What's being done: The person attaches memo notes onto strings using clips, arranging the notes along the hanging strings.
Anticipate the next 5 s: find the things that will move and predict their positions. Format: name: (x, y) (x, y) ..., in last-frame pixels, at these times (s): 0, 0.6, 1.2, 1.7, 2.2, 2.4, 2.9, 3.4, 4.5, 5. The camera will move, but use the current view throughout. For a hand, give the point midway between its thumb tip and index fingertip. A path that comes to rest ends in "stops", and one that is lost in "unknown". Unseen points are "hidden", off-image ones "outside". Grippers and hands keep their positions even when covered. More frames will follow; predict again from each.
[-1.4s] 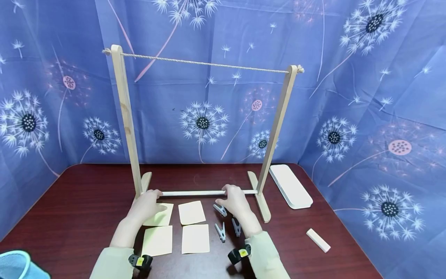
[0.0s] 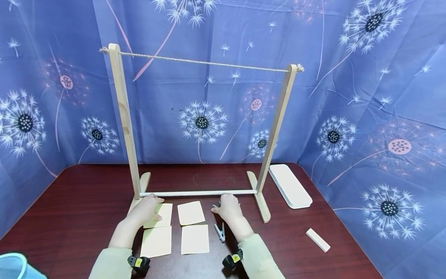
yellow memo note: (160, 215) (160, 215) (161, 215) (162, 216) (167, 201) (178, 189) (204, 168) (220, 138) (257, 103) (261, 96)
gray-blue clothespin: (217, 206) (216, 205) (216, 204) (224, 193) (235, 180) (241, 171) (251, 145) (263, 106) (282, 53) (278, 58)
left hand: (165, 210) (165, 208) (164, 207) (165, 206) (171, 195) (177, 186) (200, 166) (216, 137) (252, 100) (255, 92)
right hand: (219, 209) (219, 207) (214, 199) (222, 189) (236, 175) (241, 167) (253, 141) (266, 102) (288, 45) (283, 48)

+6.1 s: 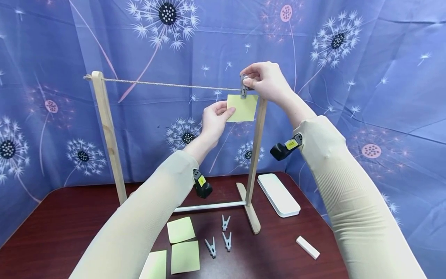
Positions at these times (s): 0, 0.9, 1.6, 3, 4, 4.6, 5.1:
left hand: (236, 105) (235, 103) (230, 118) (193, 215) (180, 220) stops
right hand: (244, 77) (245, 76) (259, 75) (226, 202) (228, 220) (228, 224) (223, 223)

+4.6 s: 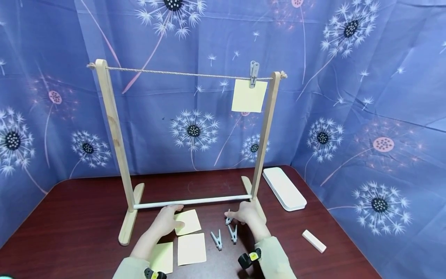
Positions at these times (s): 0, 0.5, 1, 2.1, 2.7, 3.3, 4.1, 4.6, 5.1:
yellow memo note: (187, 222) (188, 222) (188, 222) (186, 222) (185, 224) (183, 222) (187, 213) (187, 195) (189, 178)
gray-blue clothespin: (229, 219) (227, 218) (226, 217) (221, 210) (221, 207) (221, 206) (220, 203) (226, 195) (230, 176)
left hand: (185, 215) (187, 216) (188, 217) (185, 217) (183, 220) (183, 217) (188, 209) (186, 191) (188, 176)
right hand: (234, 217) (229, 217) (226, 216) (221, 207) (222, 202) (222, 202) (221, 198) (227, 190) (232, 170)

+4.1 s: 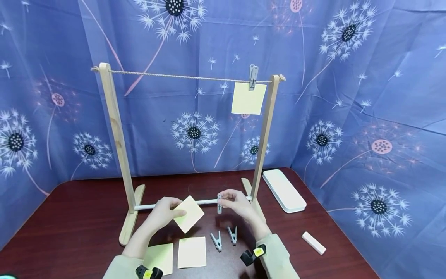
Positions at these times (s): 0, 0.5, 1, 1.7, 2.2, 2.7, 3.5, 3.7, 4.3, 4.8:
yellow memo note: (187, 214) (187, 195) (189, 178) (194, 142) (198, 118) (210, 106) (215, 100) stops
gray-blue clothespin: (220, 204) (225, 196) (230, 176) (238, 118) (228, 81) (225, 62) (221, 67) (221, 70) (219, 77) (219, 80)
left hand: (188, 210) (187, 193) (188, 178) (192, 141) (195, 117) (207, 105) (212, 99) stops
right hand: (221, 199) (227, 191) (231, 172) (242, 116) (231, 77) (227, 57) (223, 58) (223, 61) (220, 67) (220, 71)

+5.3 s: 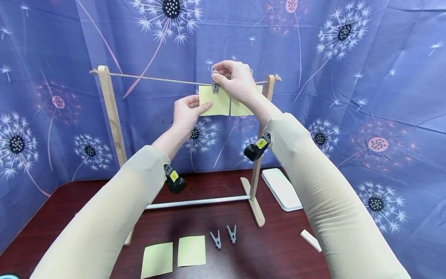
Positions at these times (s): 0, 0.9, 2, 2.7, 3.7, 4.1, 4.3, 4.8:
left hand: (212, 99) (209, 110) (183, 168) (174, 222) (163, 250) (163, 249) (163, 248) (164, 245)
right hand: (215, 72) (219, 62) (210, 152) (213, 197) (216, 228) (215, 230) stops

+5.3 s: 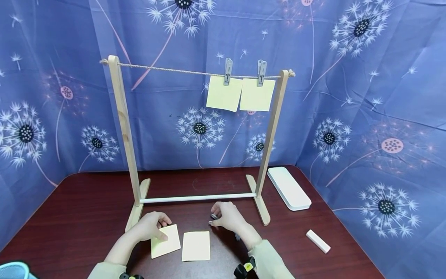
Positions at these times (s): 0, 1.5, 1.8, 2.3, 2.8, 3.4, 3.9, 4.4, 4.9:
yellow memo note: (165, 241) (164, 239) (163, 239) (162, 240) (160, 241) (161, 234) (166, 198) (177, 167) (179, 142)
gray-blue clothespin: (214, 217) (213, 219) (213, 220) (210, 216) (209, 213) (209, 213) (210, 195) (208, 163) (205, 113)
left hand: (170, 233) (166, 235) (165, 235) (165, 236) (166, 231) (167, 225) (167, 189) (173, 160) (174, 134)
right hand: (213, 219) (212, 223) (211, 224) (208, 219) (208, 214) (207, 212) (208, 195) (207, 163) (203, 112)

